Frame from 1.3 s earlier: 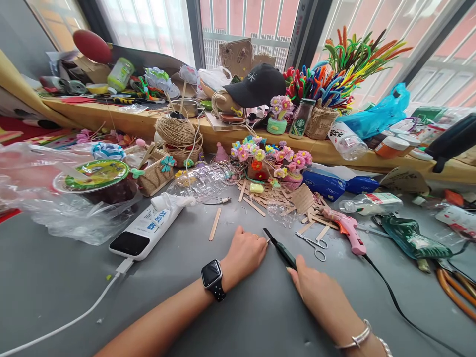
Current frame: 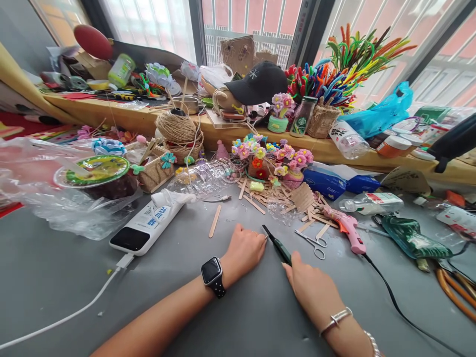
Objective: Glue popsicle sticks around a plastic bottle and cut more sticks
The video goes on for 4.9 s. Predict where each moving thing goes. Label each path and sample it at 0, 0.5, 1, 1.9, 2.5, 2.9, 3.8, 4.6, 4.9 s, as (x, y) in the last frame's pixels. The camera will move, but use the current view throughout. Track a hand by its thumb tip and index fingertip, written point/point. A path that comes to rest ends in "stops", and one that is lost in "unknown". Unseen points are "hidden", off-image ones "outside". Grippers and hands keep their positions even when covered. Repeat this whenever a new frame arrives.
dark green utility knife: (284, 254) (291, 265) (284, 253) (288, 261) (291, 264) (294, 260) (302, 252) stops
wooden popsicle stick: (266, 236) (266, 239) (266, 237) (265, 239) (267, 239) (267, 239) (267, 227) (275, 229) (275, 228)
left hand: (264, 241)/(258, 250) (264, 241)/(258, 250) (263, 240)/(257, 249) (263, 240)/(257, 249) (264, 240)/(257, 249) (263, 241)/(258, 250) (266, 229)/(255, 244) (266, 234)/(276, 222) (265, 233)/(272, 225)

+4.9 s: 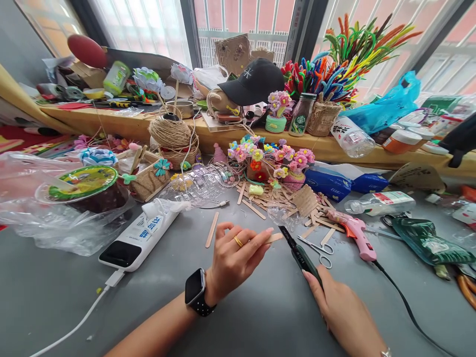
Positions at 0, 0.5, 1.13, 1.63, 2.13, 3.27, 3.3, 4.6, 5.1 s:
dark green utility knife: (305, 263) (295, 265) (287, 265) (285, 265) (285, 266) hidden hidden (285, 266) (282, 258)
wooden popsicle stick: (274, 238) (263, 239) stops
left hand: (264, 243)/(271, 234) (261, 245)/(254, 253) stops
right hand: (309, 274)/(314, 288) (302, 280)/(307, 287) (293, 280)/(300, 287) (292, 280)/(296, 282) (291, 279)/(295, 284) unknown

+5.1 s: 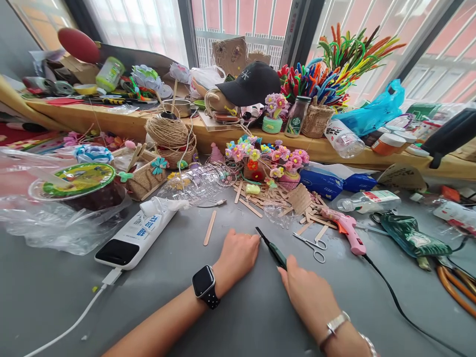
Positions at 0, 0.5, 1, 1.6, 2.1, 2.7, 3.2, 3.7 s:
dark green utility knife: (278, 256) (280, 260) (277, 255) (279, 259) (283, 264) (276, 252) (284, 267) (280, 262)

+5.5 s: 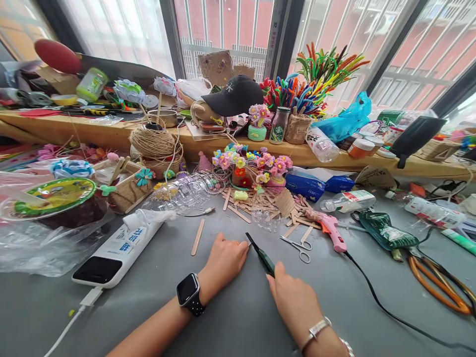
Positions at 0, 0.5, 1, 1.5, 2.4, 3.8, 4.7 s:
dark green utility knife: (267, 263) (264, 257) (264, 257) (270, 265) (271, 269) (267, 261) (282, 253)
wooden popsicle stick: (248, 245) (249, 244) (250, 244) (250, 244) (251, 246) (250, 243) (254, 236)
left hand: (245, 247)/(241, 257) (246, 248)/(242, 255) (247, 249)/(241, 257) (247, 248)/(241, 257) (246, 250)/(241, 257) (247, 248)/(241, 257) (253, 241)/(243, 260)
right hand: (275, 278)/(279, 281) (271, 268)/(275, 271) (270, 269)/(276, 274) (276, 278)/(281, 284) (276, 278)/(280, 284) (276, 278)/(281, 284) (287, 264)/(294, 268)

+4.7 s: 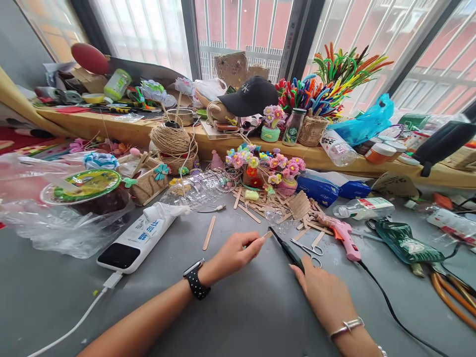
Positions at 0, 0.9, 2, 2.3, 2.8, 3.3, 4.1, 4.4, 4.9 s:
dark green utility knife: (292, 256) (289, 254) (286, 248) stops
wooden popsicle stick: (266, 236) (277, 243) (289, 228) (289, 226) (284, 226) (285, 230) (283, 230) (282, 229) (280, 227)
small silver scissors: (309, 250) hidden (300, 238) (306, 235) (301, 265) (302, 265) (298, 263) (296, 262) (293, 256)
left hand: (264, 240)/(253, 258) (272, 246)/(278, 267) (284, 232)/(288, 252) (284, 232)/(289, 249) (282, 230)/(280, 251) (286, 234)/(283, 256) (284, 234)/(275, 257) (282, 234)/(273, 256) (279, 230)/(273, 255)
right hand: (296, 267)/(303, 272) (289, 239)/(286, 260) (299, 253)/(301, 251) (298, 251)/(295, 254) (310, 302)/(297, 299) (308, 296)/(301, 301) (294, 288)/(301, 300) (293, 283)/(302, 300) (287, 272)/(303, 289)

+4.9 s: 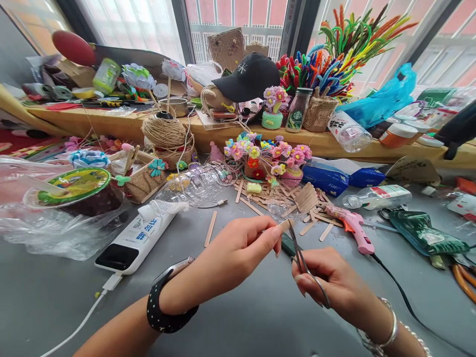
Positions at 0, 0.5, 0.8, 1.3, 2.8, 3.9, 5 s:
wooden popsicle stick: (284, 226) (288, 235) (287, 231) (286, 232) (285, 230) (290, 231) (294, 236)
small silver scissors: (300, 258) (306, 267) (303, 261) (302, 261) (300, 259) (305, 259) (309, 265)
left hand: (283, 230)/(277, 258) (289, 240)/(280, 267) (288, 235)/(279, 262) (288, 236)/(277, 262) (285, 235)/(275, 262) (289, 236)/(283, 261) (294, 241)/(285, 267)
right hand: (294, 276)/(312, 292) (313, 300)/(306, 299) (290, 284)/(310, 291) (290, 285)/(311, 292) (284, 283)/(312, 286) (289, 281)/(313, 285) (307, 296)/(314, 293)

